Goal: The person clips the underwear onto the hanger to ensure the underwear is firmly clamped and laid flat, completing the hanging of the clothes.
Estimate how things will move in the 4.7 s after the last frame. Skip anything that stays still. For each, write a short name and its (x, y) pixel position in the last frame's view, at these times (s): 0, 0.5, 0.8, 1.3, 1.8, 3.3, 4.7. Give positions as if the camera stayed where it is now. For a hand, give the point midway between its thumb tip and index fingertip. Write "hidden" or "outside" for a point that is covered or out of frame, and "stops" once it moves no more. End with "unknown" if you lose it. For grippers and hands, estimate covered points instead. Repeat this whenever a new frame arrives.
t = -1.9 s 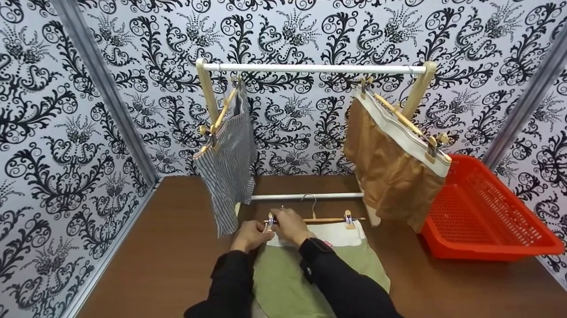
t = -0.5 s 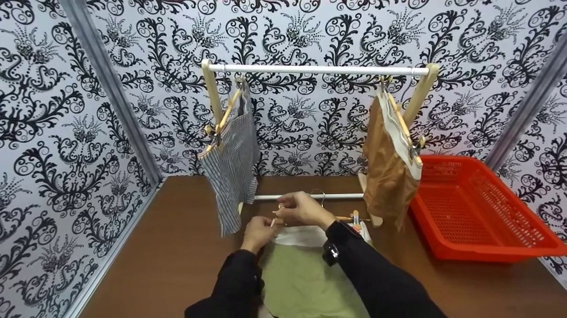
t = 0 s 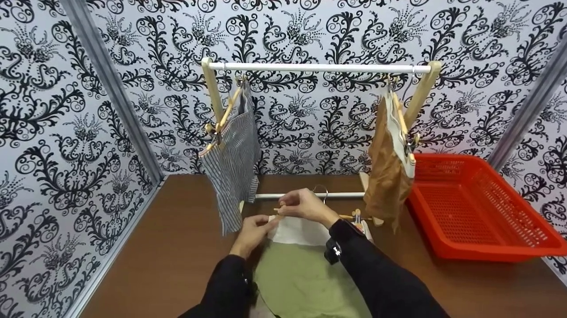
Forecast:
green underwear with white waistband: (310, 268) (310, 268) (309, 268) (310, 268) (310, 269) (320, 269) (336, 271)
left hand: (279, 225) (277, 226) (277, 225) (278, 221) (276, 220) (282, 214) (348, 223)
right hand: (281, 210) (282, 211) (283, 211) (281, 214) (277, 216) (339, 212) (360, 240)

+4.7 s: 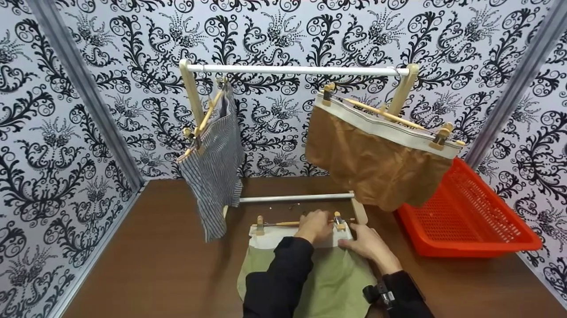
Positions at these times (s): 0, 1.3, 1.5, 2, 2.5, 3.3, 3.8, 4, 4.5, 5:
left hand: (332, 225) (335, 226) (335, 226) (338, 225) (339, 212) (342, 213) (341, 208) (340, 206) stops
right hand: (345, 241) (348, 245) (349, 243) (349, 234) (347, 221) (344, 225) (352, 223) stops

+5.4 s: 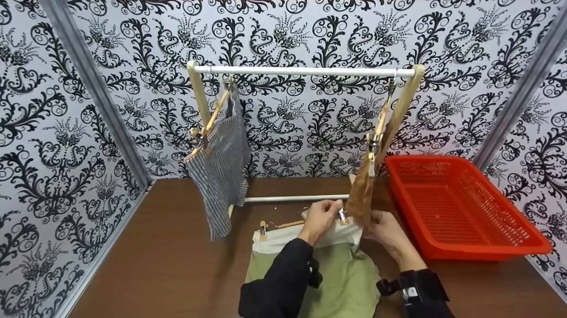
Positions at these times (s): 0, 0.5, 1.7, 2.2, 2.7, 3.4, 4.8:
green underwear with white waistband: (325, 272) (324, 271) (319, 273) (313, 273) (313, 273) (313, 273) (307, 267)
left hand: (342, 206) (343, 207) (337, 212) (312, 224) (304, 232) (301, 233) (303, 211)
right hand: (358, 223) (363, 221) (360, 221) (348, 228) (338, 236) (337, 239) (331, 234)

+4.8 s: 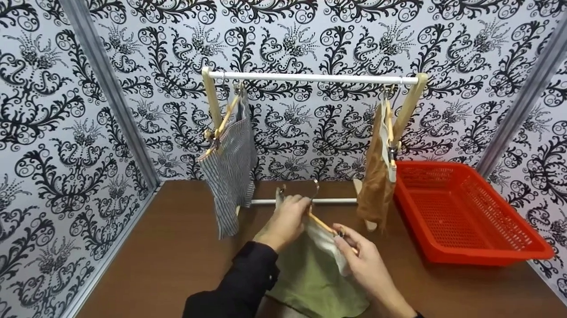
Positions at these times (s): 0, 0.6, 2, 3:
green underwear with white waistband: (312, 267) (307, 259) (309, 200) (315, 200)
wooden clip hanger: (315, 217) (310, 213) (309, 123) (312, 119)
left hand: (308, 212) (302, 203) (305, 111) (310, 109)
right hand: (335, 235) (328, 238) (317, 149) (316, 135)

